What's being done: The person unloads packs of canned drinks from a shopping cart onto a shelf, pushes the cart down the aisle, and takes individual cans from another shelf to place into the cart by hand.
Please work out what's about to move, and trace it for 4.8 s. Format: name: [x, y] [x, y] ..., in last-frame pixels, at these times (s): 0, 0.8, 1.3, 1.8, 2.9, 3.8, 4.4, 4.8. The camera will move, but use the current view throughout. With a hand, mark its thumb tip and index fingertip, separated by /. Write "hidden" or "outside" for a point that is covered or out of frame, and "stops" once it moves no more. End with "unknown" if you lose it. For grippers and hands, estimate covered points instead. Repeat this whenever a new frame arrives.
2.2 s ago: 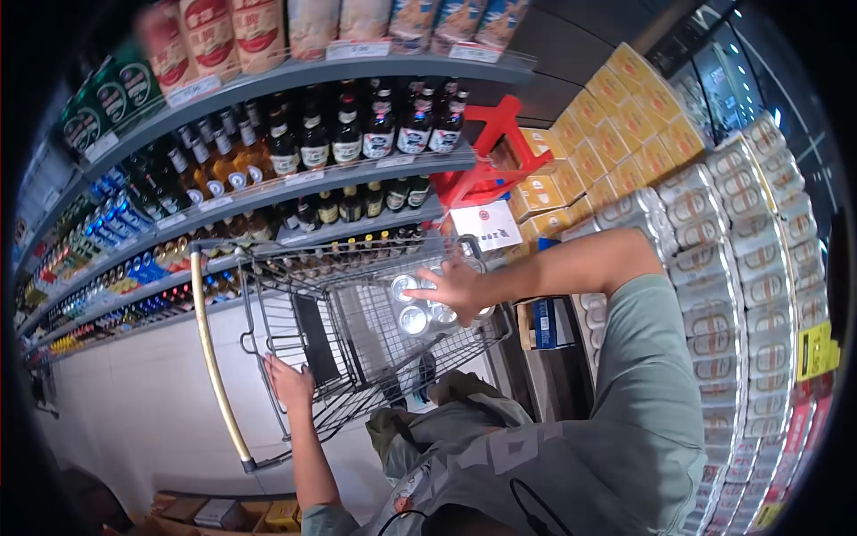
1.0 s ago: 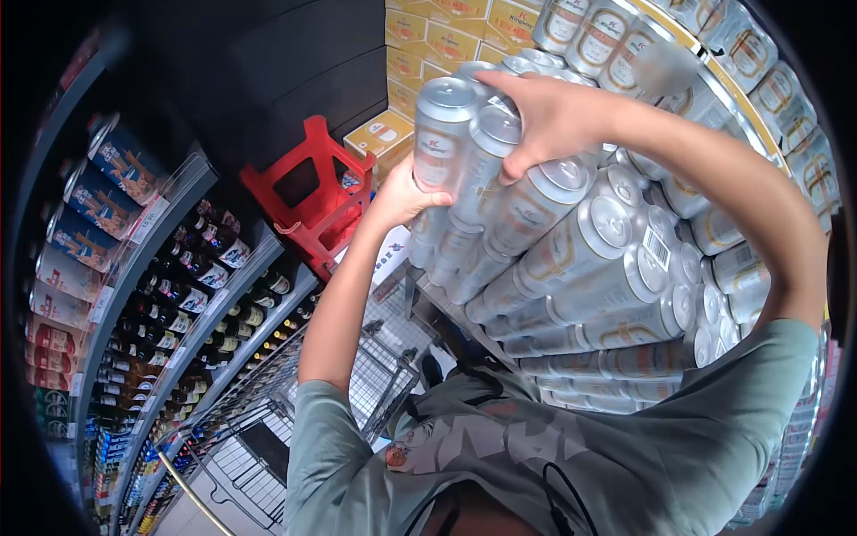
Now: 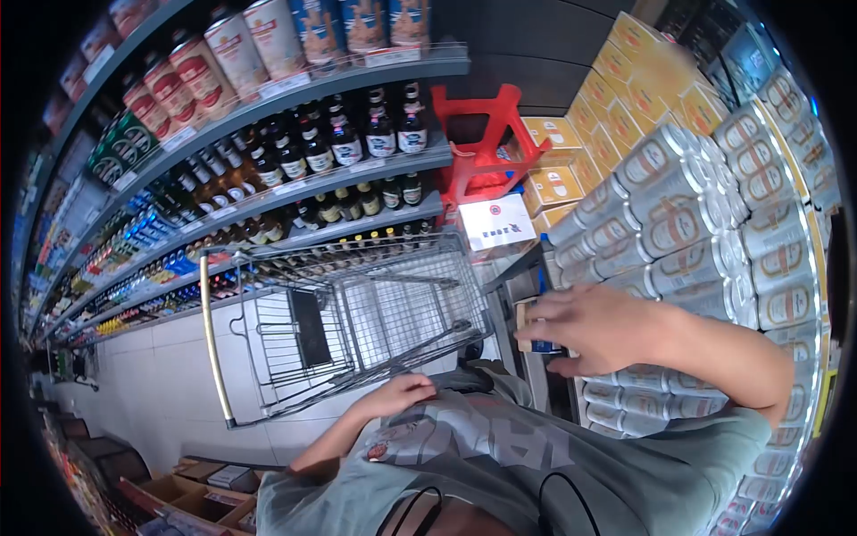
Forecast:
wire shopping cart: [355, 322] [355, 322] [348, 326] [316, 351] [235, 408] [181, 406] [155, 400] [144, 398]
left hand: [431, 390]/[434, 394] [287, 354]/[266, 345] [255, 341]/[254, 356] [234, 389]/[231, 397] [186, 464]/[187, 467] [150, 458]/[150, 461] [132, 448]/[132, 451] [125, 443]/[125, 445]
right hand: [562, 372]/[530, 335] [481, 292]/[486, 280] [465, 289]/[464, 288] [418, 299]/[422, 300] [237, 318]/[244, 315] [156, 325]/[161, 321] [130, 326]/[133, 323] [117, 326]/[120, 323]

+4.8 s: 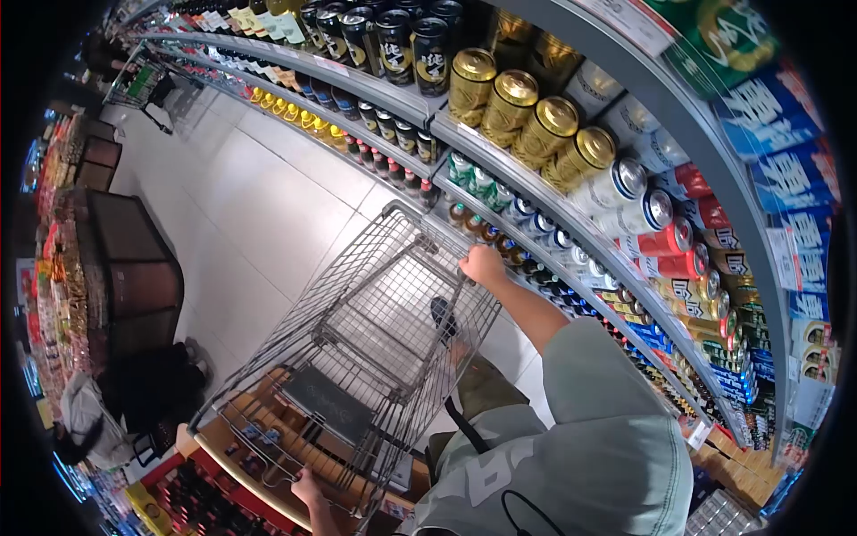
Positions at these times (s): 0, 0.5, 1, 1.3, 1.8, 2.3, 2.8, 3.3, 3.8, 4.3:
wire shopping cart: [359, 359] [325, 319] [322, 356] [330, 360] [340, 353] [325, 344] [331, 343] [333, 342] [339, 345] [324, 359]
gold can: [470, 84] [470, 84] [470, 84] [470, 84] [470, 84] [470, 84] [470, 84] [467, 94] [457, 95] [307, 319]
gold can: [509, 107] [509, 107] [509, 107] [509, 107] [509, 107] [509, 107] [509, 107] [509, 107] [498, 120] [336, 318]
left hand: [305, 464]/[305, 470] [281, 437]/[281, 442] [282, 444]/[283, 453] [284, 444]/[284, 447] [284, 447]/[288, 444] [282, 441]/[284, 442] [291, 442]/[287, 444] [289, 443]/[286, 444] [287, 441]/[286, 444] [293, 448]/[288, 449]
right hand: [464, 258]/[472, 257] [427, 217]/[435, 216] [452, 272]/[456, 261] [526, 426]/[516, 428] [544, 475]/[539, 471] [586, 418]/[582, 416] [504, 124]/[516, 73] [456, 93]/[466, 44] [446, 96]/[448, 47] [321, 329]/[290, 306]

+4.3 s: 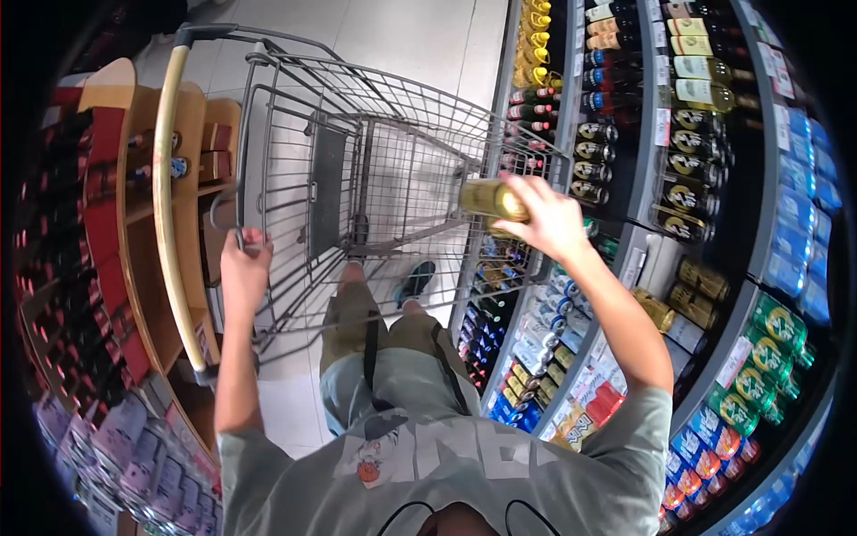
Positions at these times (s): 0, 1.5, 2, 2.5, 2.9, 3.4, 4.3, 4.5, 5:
gold can: [490, 198] [377, 133] stops
gold can: [501, 226] hidden [400, 140] stops
gold can: [660, 320] [660, 320] [660, 320] [660, 320] [660, 320] [660, 320] [639, 330] stops
left hand: [267, 244]/[257, 238] [273, 252]/[258, 240] [274, 250]/[257, 238] [273, 250]/[257, 239] [269, 244]/[258, 236] [508, 334]/[522, 308] [642, 352]/[662, 346] stops
right hand: [501, 228]/[509, 181] [380, 154]/[378, 118] [395, 151]/[405, 123] [393, 150]/[400, 116] [462, 211]/[473, 184] [522, 389]/[520, 386] [434, 419]/[432, 415] [440, 414]/[438, 409] [434, 417]/[429, 413]

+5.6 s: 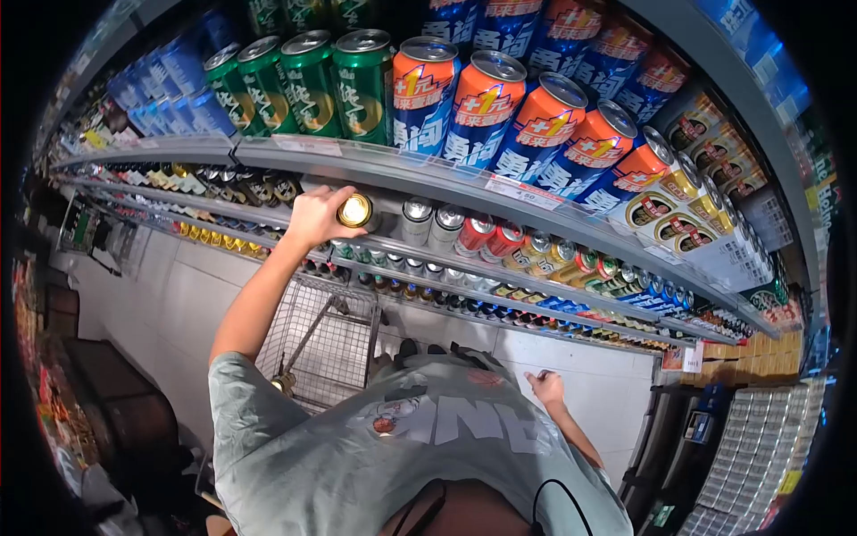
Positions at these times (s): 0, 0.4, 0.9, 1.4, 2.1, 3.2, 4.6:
gold can: hidden hidden [330, 426] hidden hidden [290, 411] [288, 412]
gold can: [355, 212] [332, 311] [337, 404] [314, 402] [305, 396] [296, 398] [297, 396]
left hand: [359, 233]/[350, 192] [348, 329]/[318, 298] [349, 413]/[317, 404] [312, 410]/[292, 398] [303, 403]/[287, 393] [303, 404]/[283, 397] [296, 409]/[285, 402]
right hand: [525, 377]/[535, 385] [454, 346]/[453, 331] [349, 407]/[314, 396] [318, 403]/[310, 387] [302, 386]/[299, 395] [285, 392]/[298, 387] [291, 390]/[297, 383]

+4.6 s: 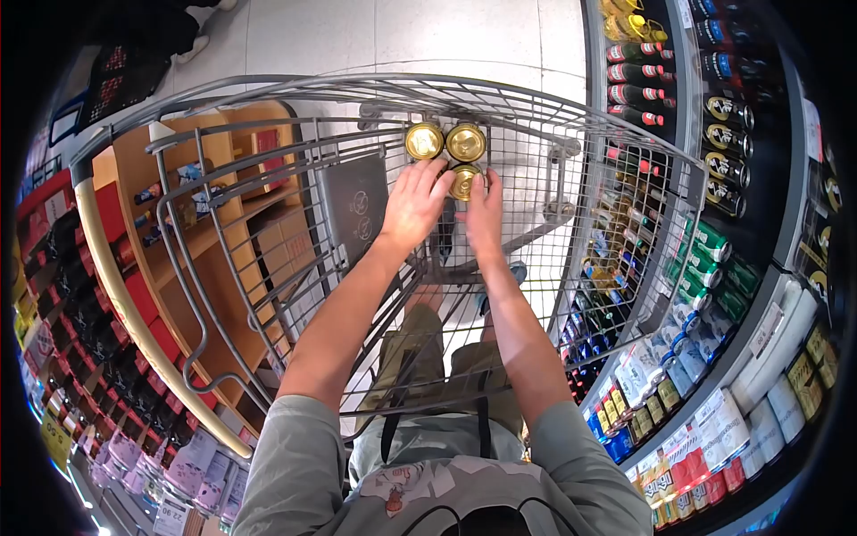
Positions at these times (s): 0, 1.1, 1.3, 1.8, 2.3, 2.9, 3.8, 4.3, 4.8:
silver-white can: [730, 421] [730, 421] [730, 421] [730, 421] [731, 424] [726, 420] [727, 423] [739, 443] [622, 446]
silver-white can: [713, 436] [713, 436] [713, 436] [713, 436] [715, 442] [708, 413] [711, 421] [723, 437] [667, 470]
left hand: [440, 197]/[450, 174] [525, 383]/[538, 363] [589, 441]/[598, 429] [624, 499]/[633, 492] [727, 465]/[746, 457] [723, 458]/[733, 452] [724, 450]/[736, 451] [731, 467]/[749, 465] [601, 478]/[645, 473]
right hand: [479, 176]/[486, 169] [618, 440]/[593, 451] [619, 465]/[597, 475] [629, 498]/[614, 501] [716, 512]/[728, 497] [711, 466]/[736, 452] [710, 466]/[729, 457] [707, 485]/[732, 471] [645, 519]/[680, 512]

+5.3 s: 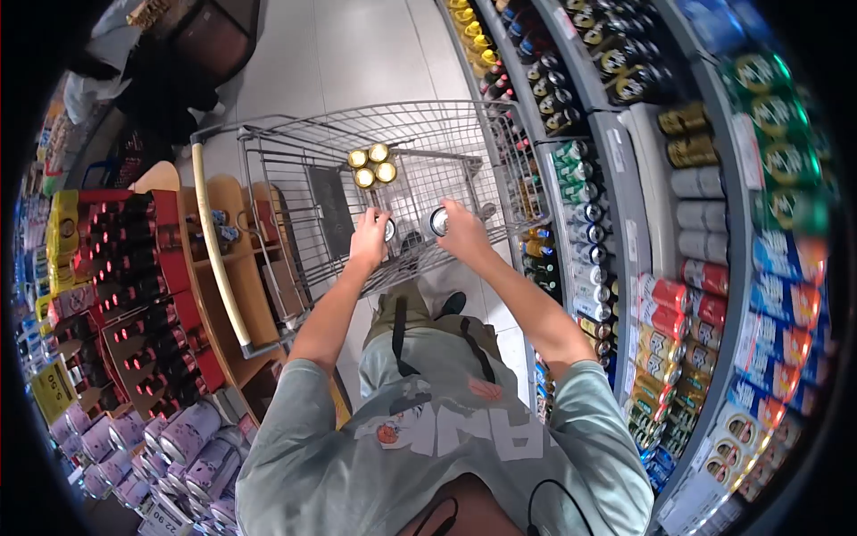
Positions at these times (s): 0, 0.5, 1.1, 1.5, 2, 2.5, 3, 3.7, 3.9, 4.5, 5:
silver-white can: [387, 230] [374, 215] [370, 198] stops
silver-white can: [439, 222] [402, 206] [390, 195] [390, 193] [392, 193] [392, 193] [392, 193] [392, 193] [392, 193] [392, 193] hidden
red can: [663, 292] [663, 292] [663, 292] [663, 292] [663, 292] [663, 292] [663, 292] [662, 292] [655, 291] [668, 285] [475, 235]
red can: [660, 320] [660, 320] [660, 320] [660, 320] [660, 320] [660, 320] [660, 320] [664, 318] [655, 313] [678, 320] [571, 271]
left hand: [381, 241]/[390, 214] [374, 219]/[368, 201] [376, 203]/[360, 186] [377, 201]/[361, 184] [377, 213]/[359, 190] [445, 216]/[434, 186] [612, 341]/[600, 350] [675, 316]/[700, 305] [666, 312]/[691, 302] [671, 329]/[700, 297] [491, 290]/[501, 240]
right hand: [440, 238]/[443, 201] [399, 210]/[401, 190] [384, 197]/[393, 180] [383, 198]/[396, 177] [400, 205]/[414, 180] [549, 332]/[553, 324] [564, 417]/[559, 415] [681, 337]/[696, 326] [668, 330]/[686, 320] [680, 352]/[707, 335] [576, 320]/[606, 279]

